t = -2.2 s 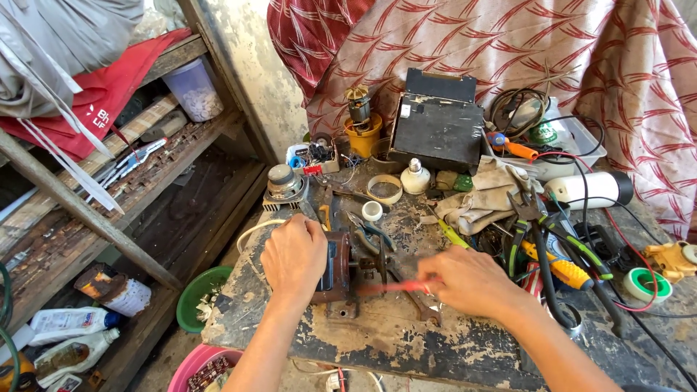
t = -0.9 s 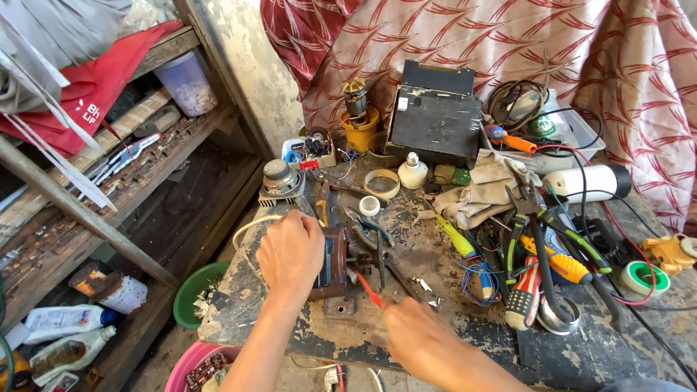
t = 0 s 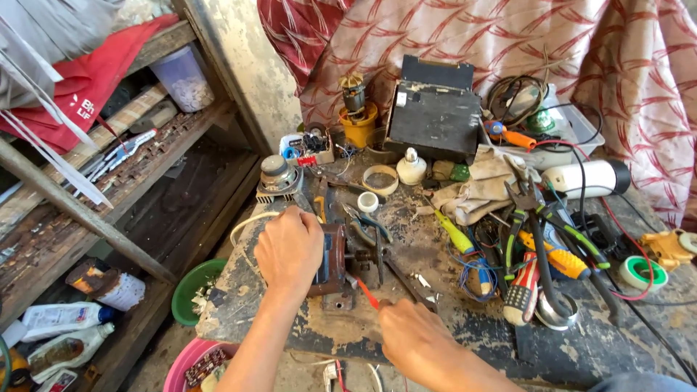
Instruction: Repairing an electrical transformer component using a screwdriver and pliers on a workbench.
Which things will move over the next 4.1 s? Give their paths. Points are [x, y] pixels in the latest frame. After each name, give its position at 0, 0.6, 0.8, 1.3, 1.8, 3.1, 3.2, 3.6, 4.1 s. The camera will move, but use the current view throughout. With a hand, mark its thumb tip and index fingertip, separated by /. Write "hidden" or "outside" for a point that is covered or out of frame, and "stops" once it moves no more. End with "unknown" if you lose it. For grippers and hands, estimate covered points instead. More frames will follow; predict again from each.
right hand: [404, 343]/[398, 349] [406, 334]/[398, 342] [408, 342]/[395, 341] [407, 334]/[399, 341] [407, 336]/[399, 343] [405, 333]/[399, 345] [403, 335]/[398, 343] [404, 332]/[394, 330] [403, 330]/[398, 329]

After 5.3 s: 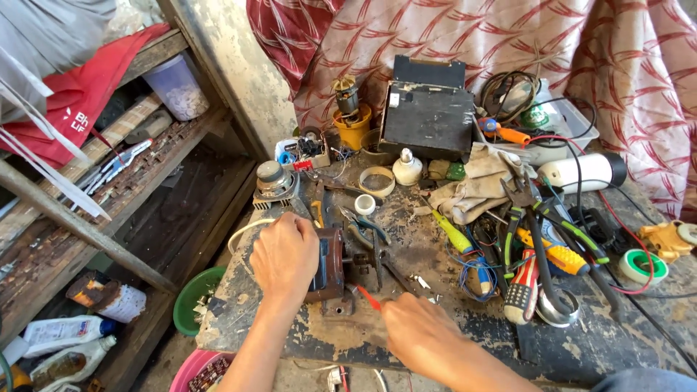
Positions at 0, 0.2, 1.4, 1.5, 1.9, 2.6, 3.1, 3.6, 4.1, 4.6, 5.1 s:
right hand: [406, 333]/[402, 337] [408, 334]/[404, 340] [406, 334]/[402, 338] [408, 334]/[402, 337] [410, 334]/[402, 336] [403, 334]/[402, 329] [409, 329]/[404, 326] [409, 325]/[405, 333] [409, 331]/[407, 343] [404, 326]/[400, 328] [399, 320]/[398, 320]

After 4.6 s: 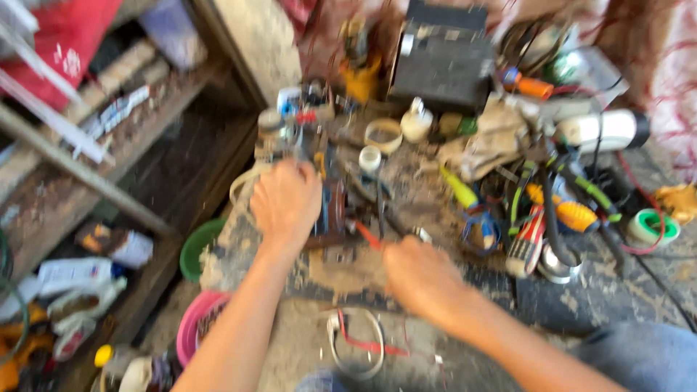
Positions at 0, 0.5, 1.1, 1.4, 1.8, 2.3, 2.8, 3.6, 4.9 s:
red toothbrush: [375, 242] [376, 242] [374, 244] [375, 244] [390, 227] [366, 214] [363, 215] [366, 215] [381, 182]
rusty brown bench grinder motor: [329, 213] [321, 217] [324, 218] [324, 218] [320, 218] [311, 224] [311, 220] stops
left hand: [301, 173]/[308, 184] [301, 169]/[303, 180] [302, 170]/[304, 181] [302, 170]/[303, 183] [285, 169]/[294, 166] [283, 217]/[267, 201] [272, 204]/[259, 204] [267, 200]/[259, 205] [267, 201]/[265, 199]
right hand: [405, 276]/[401, 278] [400, 271]/[399, 272] [405, 275]/[398, 278] [406, 267]/[395, 267] [412, 238]/[399, 242] [391, 236]/[375, 223] [389, 238]/[376, 228] [389, 237]/[376, 228] [378, 215]/[384, 230]

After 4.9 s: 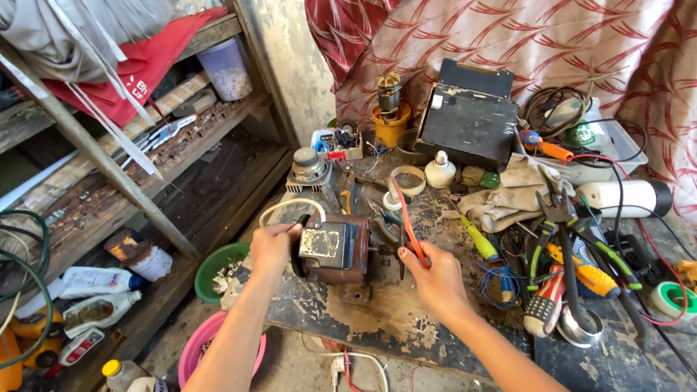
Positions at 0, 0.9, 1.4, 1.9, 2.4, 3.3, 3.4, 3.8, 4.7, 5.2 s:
red toothbrush: [407, 223] [408, 231] [414, 227] [414, 227] [412, 231] [408, 233] [409, 231] [410, 229] [406, 233] [414, 207]
left hand: [299, 229]/[296, 227] [298, 262]/[298, 250] [299, 253]/[296, 244] [299, 255]/[297, 249] [309, 225]/[302, 230] [296, 256]/[295, 250] [298, 259]/[296, 254] [299, 241]/[297, 240] [298, 263]/[296, 258] [314, 220]/[302, 225]
right hand: [402, 254]/[406, 269] [399, 260]/[405, 273] [404, 259]/[406, 259] [402, 260]/[407, 256] [402, 263]/[406, 258] [398, 279]/[406, 266] [398, 273]/[405, 262] [400, 266]/[405, 260] [394, 270]/[402, 265] [402, 225]/[414, 228]

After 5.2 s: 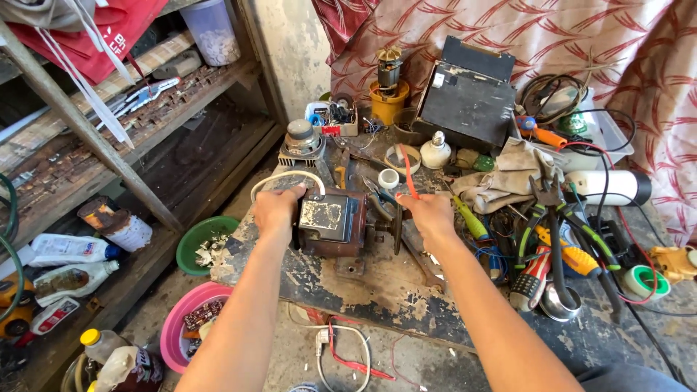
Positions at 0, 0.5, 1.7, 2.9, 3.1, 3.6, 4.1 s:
red toothbrush: [411, 183] [414, 191] [412, 200] [416, 177] [409, 182] [411, 170] [364, 160]
left hand: [308, 191]/[294, 197] [302, 205]/[298, 209] [295, 218]/[293, 220] [374, 187]/[367, 185] [341, 190]/[340, 192] [341, 175]/[325, 174] [309, 167]/[302, 166]
right hand: [398, 201]/[409, 204] [396, 217]/[403, 225] [392, 230]/[399, 232] [399, 205]/[402, 206] [398, 206]/[402, 208] [389, 206]/[396, 202] [350, 186]/[355, 199]

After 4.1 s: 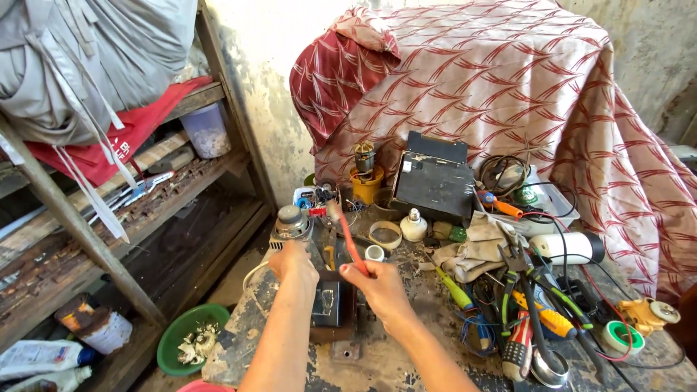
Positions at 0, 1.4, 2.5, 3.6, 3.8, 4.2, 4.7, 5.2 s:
red toothbrush: [351, 245] [348, 239] [301, 236] [341, 248] [339, 254] [349, 251] [440, 243] [468, 296]
left hand: [301, 253]/[294, 251] [336, 252]/[328, 253] [302, 246]/[298, 249] [317, 264]/[312, 263] [314, 265]/[311, 265] [320, 275]/[317, 268] [313, 268]/[314, 272] [308, 271]/[313, 274]
right hand: [340, 270]/[345, 282] [347, 274]/[356, 284] [319, 252]/[313, 267] [347, 278]/[346, 280] [346, 283]/[344, 283] [347, 282]/[355, 293] [448, 266]/[446, 256] [380, 295]/[377, 288]

